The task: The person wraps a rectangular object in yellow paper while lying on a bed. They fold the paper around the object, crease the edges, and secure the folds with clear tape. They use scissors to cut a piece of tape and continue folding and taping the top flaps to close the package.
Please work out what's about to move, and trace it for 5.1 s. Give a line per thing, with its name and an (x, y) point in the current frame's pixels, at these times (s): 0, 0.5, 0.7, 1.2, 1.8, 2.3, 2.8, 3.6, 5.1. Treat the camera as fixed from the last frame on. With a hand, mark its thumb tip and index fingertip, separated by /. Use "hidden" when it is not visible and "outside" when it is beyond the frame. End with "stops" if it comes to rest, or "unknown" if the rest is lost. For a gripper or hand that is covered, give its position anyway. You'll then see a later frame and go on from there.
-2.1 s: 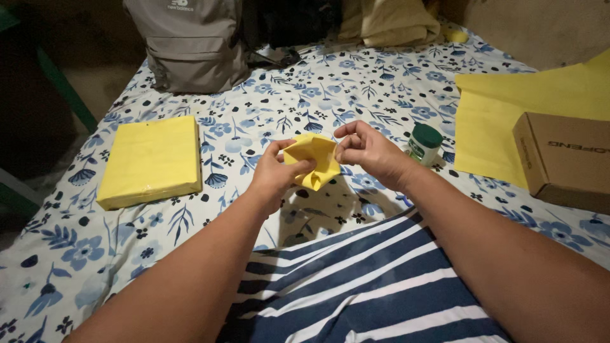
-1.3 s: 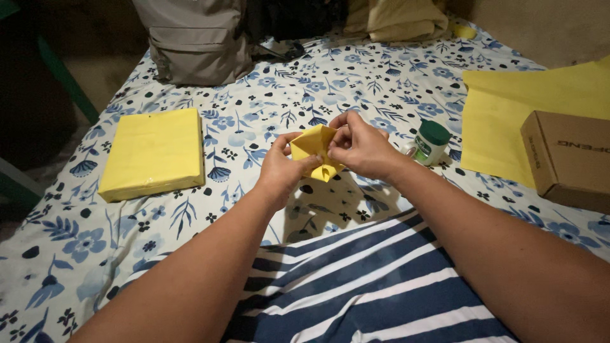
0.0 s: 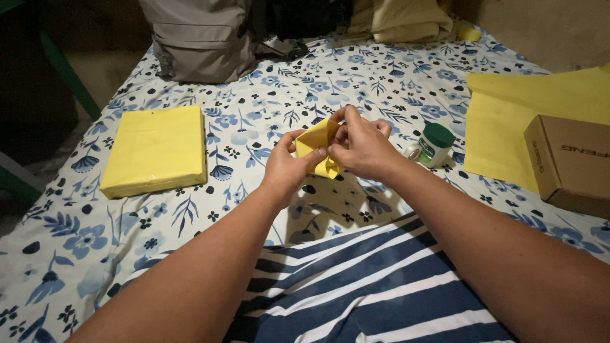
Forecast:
long box partly wrapped in yellow paper: (318, 146) (317, 147) (318, 147) (319, 149) (321, 151) (323, 152) (323, 152) (324, 153) (333, 143)
left hand: (323, 153)/(308, 134) (323, 155)/(309, 133) (322, 158)/(310, 132) (317, 159)/(312, 136) (316, 156)/(310, 136) (320, 154)/(308, 137) (315, 157)/(305, 135) (316, 154)/(313, 137) (286, 174)/(287, 142)
right hand: (335, 150)/(336, 125) (326, 153)/(335, 126) (326, 152)/(334, 126) (322, 155)/(340, 126) (323, 159)/(354, 123) (341, 153)/(362, 124) (344, 148)/(355, 126) (345, 154)/(336, 137) (345, 150)/(356, 130)

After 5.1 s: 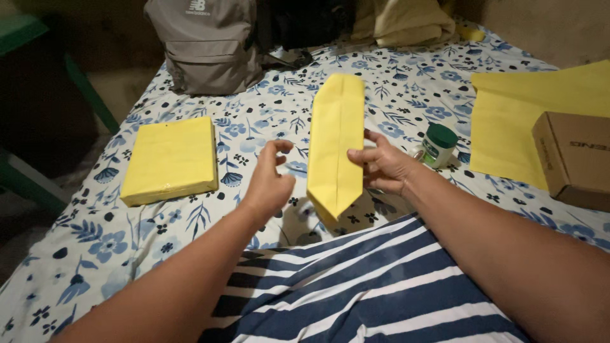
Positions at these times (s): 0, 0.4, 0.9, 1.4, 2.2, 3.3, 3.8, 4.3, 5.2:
long box partly wrapped in yellow paper: (336, 146) (314, 163) (321, 166) (327, 158) (327, 161) (328, 164) (328, 165) (329, 165) (334, 164)
left hand: (291, 177)/(291, 147) (305, 143)/(280, 121) (312, 149)/(290, 118) (312, 130)/(301, 110) (318, 133)/(303, 110) (318, 125)/(307, 117) (315, 117)/(317, 123) (316, 111)/(319, 112) (326, 109)/(328, 111)
right hand: (348, 152)/(359, 133) (330, 161)/(337, 142) (335, 136)/(337, 117) (346, 117)/(345, 103) (349, 102)/(332, 110) (349, 105)/(329, 112) (345, 109)/(328, 116) (340, 109)/(334, 111) (338, 103)/(333, 105)

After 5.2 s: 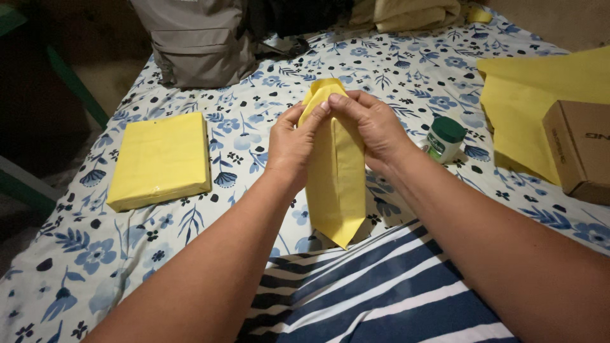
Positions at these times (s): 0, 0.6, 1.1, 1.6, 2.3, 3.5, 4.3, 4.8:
left hand: (325, 104)/(326, 106) (328, 110)/(328, 112) (331, 109)/(331, 113) (324, 107)/(327, 118) (326, 104)/(328, 119) (328, 107)/(335, 114) stops
right hand: (337, 97)/(332, 99) (349, 102)/(353, 85) (346, 108)/(335, 114) (348, 105)/(343, 113) (355, 101)/(351, 110) (349, 103)/(349, 96) (346, 106)/(353, 101) (350, 103)/(346, 110)

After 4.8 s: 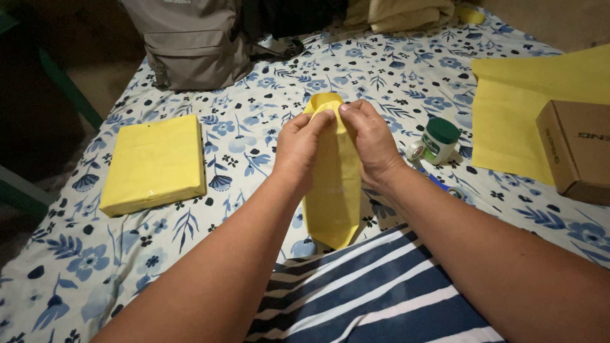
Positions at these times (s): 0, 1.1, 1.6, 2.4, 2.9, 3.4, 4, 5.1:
long box partly wrapped in yellow paper: (332, 171) (330, 171) (355, 146) (354, 149) (355, 148) (355, 147) (348, 137) (314, 181)
left hand: (329, 113)/(334, 120) (326, 106)/(330, 117) (297, 153)/(317, 170) (316, 178)/(326, 188) (306, 167)/(323, 179) (326, 185)/(331, 183) (319, 197)/(313, 195) (289, 153)/(291, 147)
right hand: (345, 107)/(341, 114) (337, 153)/(345, 119) (382, 107)/(364, 113) (376, 118)/(361, 124) (380, 119)/(366, 128) (380, 119)/(367, 128) (370, 106)/(357, 111) (333, 163)/(323, 127)

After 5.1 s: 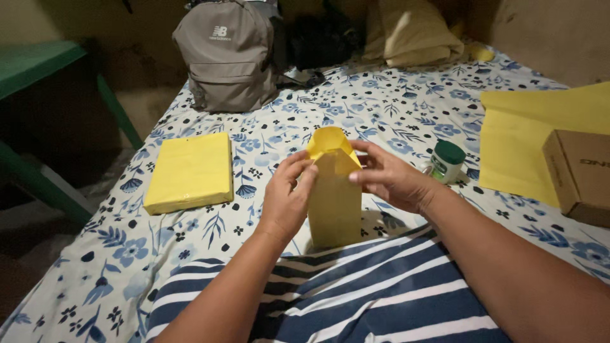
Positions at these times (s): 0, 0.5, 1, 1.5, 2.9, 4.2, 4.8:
left hand: (314, 166)/(315, 162) (307, 154)/(320, 168) (312, 166)/(297, 153) (320, 165)/(318, 159) (323, 161)/(324, 158) (316, 162)/(317, 158) (315, 154)/(319, 154)
right hand: (352, 177)/(343, 147) (354, 157)/(349, 152) (344, 162)/(342, 157) (346, 159)/(340, 155) (340, 159)/(332, 154) (336, 157)/(331, 151) (336, 158)/(328, 149)

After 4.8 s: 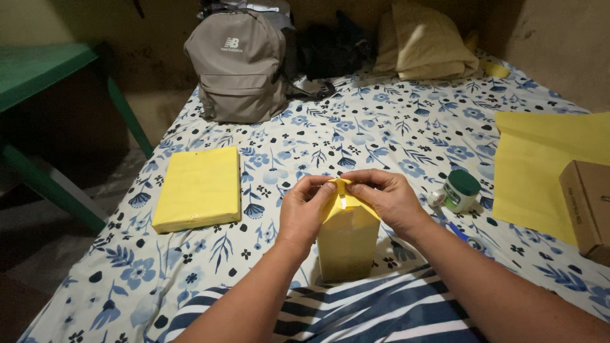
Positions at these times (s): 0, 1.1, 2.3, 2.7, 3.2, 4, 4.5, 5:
left hand: (332, 184)/(335, 183) (335, 186)/(339, 178) (331, 181)/(337, 182) (335, 182)/(326, 179) (336, 183)/(335, 179) (333, 186)/(332, 181) (324, 211)/(319, 197) (324, 210)/(326, 201)
right hand: (352, 188)/(344, 179) (356, 181)/(349, 176) (351, 182)/(346, 174) (351, 182)/(349, 172) (356, 178)/(350, 176) (346, 189)/(343, 183) (350, 197)/(344, 194) (356, 207)/(343, 203)

